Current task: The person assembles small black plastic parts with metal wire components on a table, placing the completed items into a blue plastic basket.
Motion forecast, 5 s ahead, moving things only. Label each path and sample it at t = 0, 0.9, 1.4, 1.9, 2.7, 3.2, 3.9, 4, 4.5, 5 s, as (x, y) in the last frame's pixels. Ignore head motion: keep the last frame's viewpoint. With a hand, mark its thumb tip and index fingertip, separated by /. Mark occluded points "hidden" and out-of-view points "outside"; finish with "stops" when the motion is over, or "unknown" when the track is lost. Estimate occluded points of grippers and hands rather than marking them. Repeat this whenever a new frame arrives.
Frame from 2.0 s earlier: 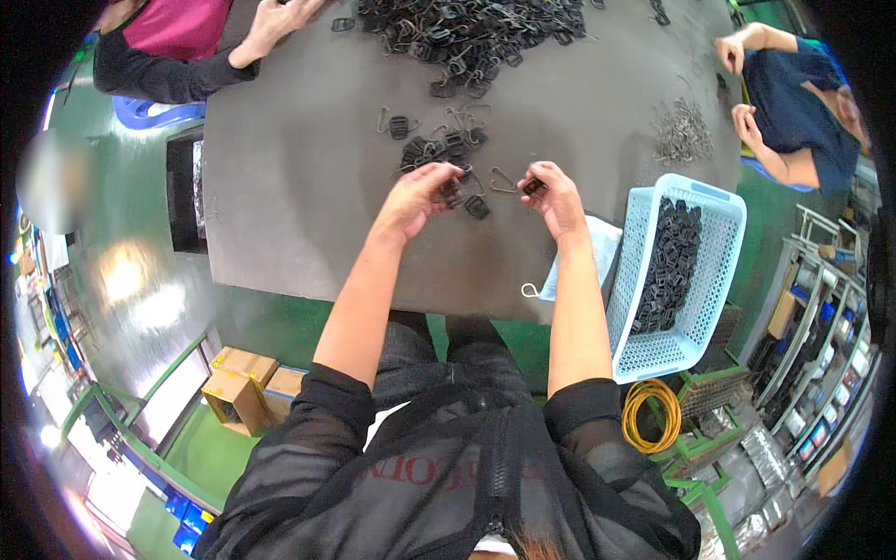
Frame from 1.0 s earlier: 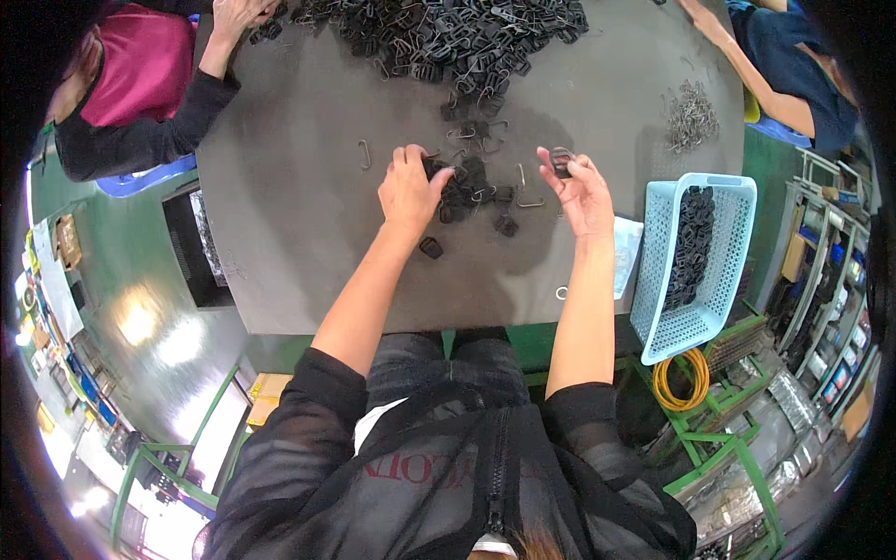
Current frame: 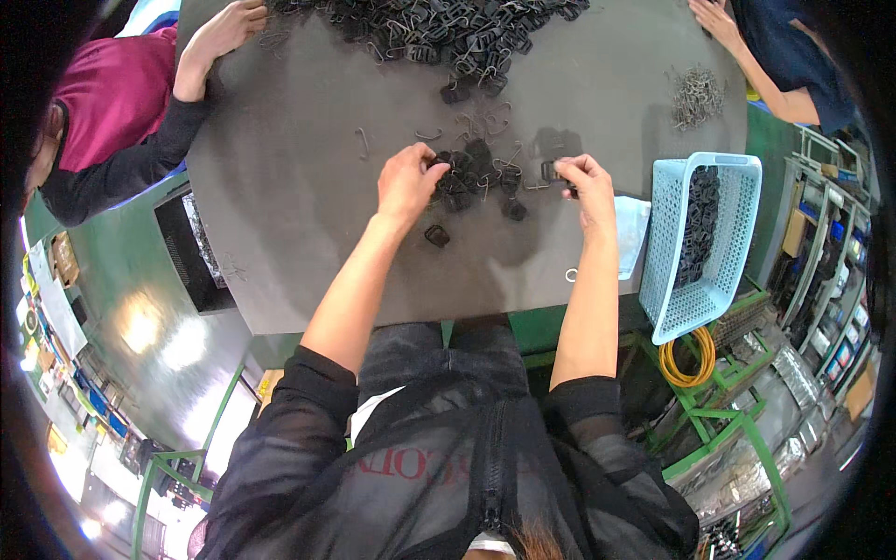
black plastic buckle: (552, 171) (548, 193) hidden hidden hidden hidden hidden hidden hidden hidden
left hand: (445, 171)/(428, 157) (422, 199)/(421, 200) (426, 218)/(416, 218) (441, 233)/(424, 223) (575, 182)/(566, 156) (406, 162)/(398, 157) (555, 209)/(542, 217) (575, 234)/(562, 228) (574, 254)/(560, 230) (545, 238)/(549, 230)
right hand: (561, 165)/(562, 166) (529, 157)/(527, 163) (488, 184)/(492, 179) (457, 209)/(468, 189) (685, 225)/(697, 213) (490, 173)/(499, 155) (631, 243)/(639, 231) (636, 244)/(647, 226) (633, 236)/(636, 228) (685, 242)/(704, 231)

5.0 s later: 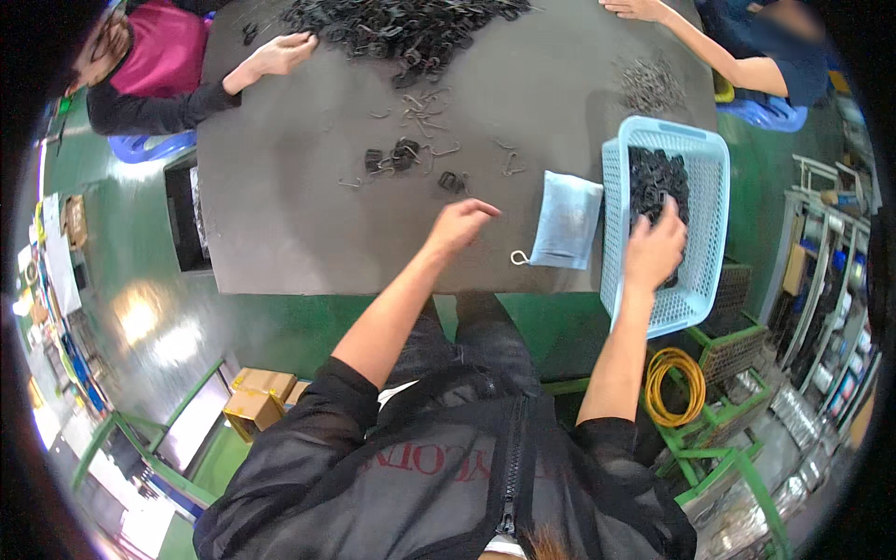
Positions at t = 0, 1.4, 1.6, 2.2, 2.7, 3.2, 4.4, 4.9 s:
black plastic buckle: (374, 160) (374, 160) (372, 147) (371, 159) (361, 175) (351, 185) (679, 250) hidden
black plastic buckle: (402, 161) (377, 157) (382, 158) (426, 156) (423, 146) hidden hidden hidden
left hand: (488, 216)/(495, 210) (353, 145)/(336, 136) (369, 140)/(358, 133) (354, 154)/(355, 157) (341, 168)/(341, 170) (325, 176)/(326, 176) (679, 230)/(679, 237) (630, 216)/(636, 189)
right hand: (641, 220)/(660, 205) (386, 162)/(395, 138) (381, 167)/(391, 149) (428, 149)/(433, 145) (410, 130)/(407, 134) (352, 192)/(352, 190) (696, 225)/(678, 228) (689, 207)/(669, 197)

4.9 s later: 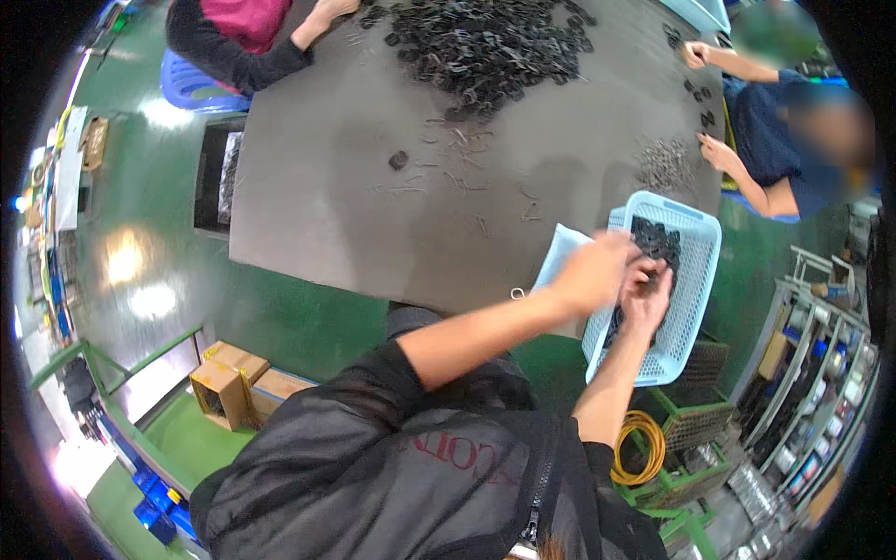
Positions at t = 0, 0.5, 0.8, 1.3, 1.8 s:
black plastic buckle: (398, 160) (394, 162) (578, 253) hidden hidden
bunch of metal wire hooks: (463, 148) (463, 148) (463, 148) (458, 153) (339, 152)
left hand: (615, 270)/(625, 248) (414, 168)/(405, 161) (566, 262)/(574, 229) (510, 186)/(510, 155) (373, 156)/(357, 137)
right hand: (670, 271)/(654, 260) (658, 258)/(672, 250) (602, 235)/(585, 231) (644, 312)/(639, 314) (619, 310)/(615, 313)

